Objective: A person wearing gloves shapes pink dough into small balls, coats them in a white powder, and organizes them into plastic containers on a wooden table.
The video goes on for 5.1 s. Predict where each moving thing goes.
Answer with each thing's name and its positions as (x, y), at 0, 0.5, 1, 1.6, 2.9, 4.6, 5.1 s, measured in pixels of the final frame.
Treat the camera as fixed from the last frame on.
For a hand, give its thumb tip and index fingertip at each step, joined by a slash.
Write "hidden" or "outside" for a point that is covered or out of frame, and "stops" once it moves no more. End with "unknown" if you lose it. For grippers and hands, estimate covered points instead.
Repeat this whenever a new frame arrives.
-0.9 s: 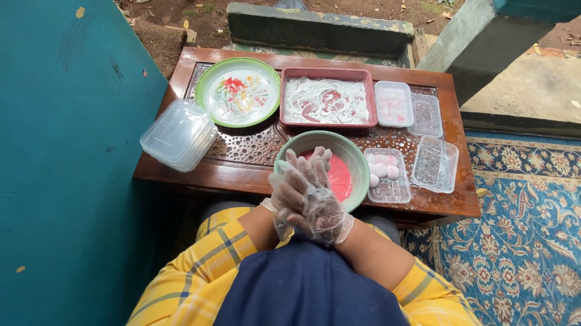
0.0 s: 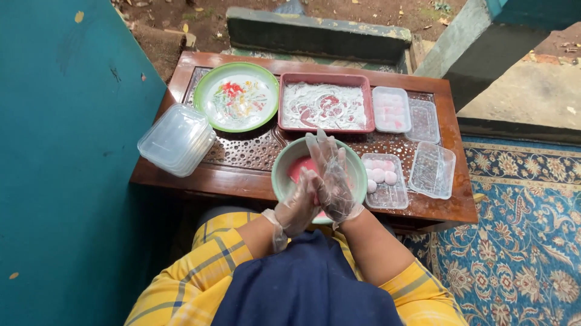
small pink dough ball: hidden (312, 194) hidden hidden (327, 182) hidden hidden
left hand: (301, 176)/(325, 165) (297, 167)/(325, 157) (296, 158)/(328, 151) (302, 152)/(337, 147) (283, 157)/(297, 153) (286, 198)/(285, 164) (312, 180)/(313, 167)
right hand: (302, 175)/(306, 137) (299, 198)/(300, 157) (279, 219)/(276, 182) (281, 221)/(275, 178) (342, 159)/(326, 147) (282, 212)/(282, 166) (268, 204)/(258, 169)

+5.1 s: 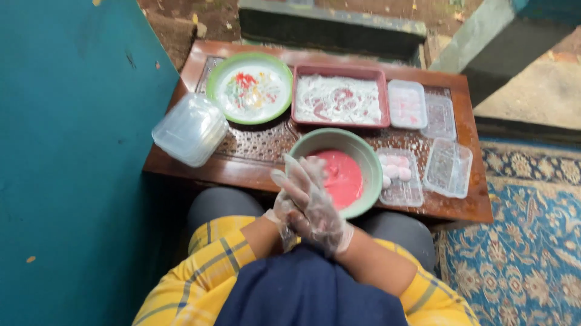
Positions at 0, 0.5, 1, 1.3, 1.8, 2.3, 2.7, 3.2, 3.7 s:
small pink dough ball: hidden (366, 142) (360, 109) (364, 112) (346, 110) hidden hidden hidden hidden
left hand: (328, 182)/(329, 169) (267, 146)/(259, 129) (283, 167)/(271, 151) stops
right hand: (286, 205)/(277, 170) (363, 131)/(366, 130) (362, 90)/(364, 92) (359, 90)/(359, 85) (360, 94)/(365, 105) (334, 128)/(337, 124) (335, 117)/(330, 112) (319, 103)/(325, 90) (322, 98)/(328, 83)

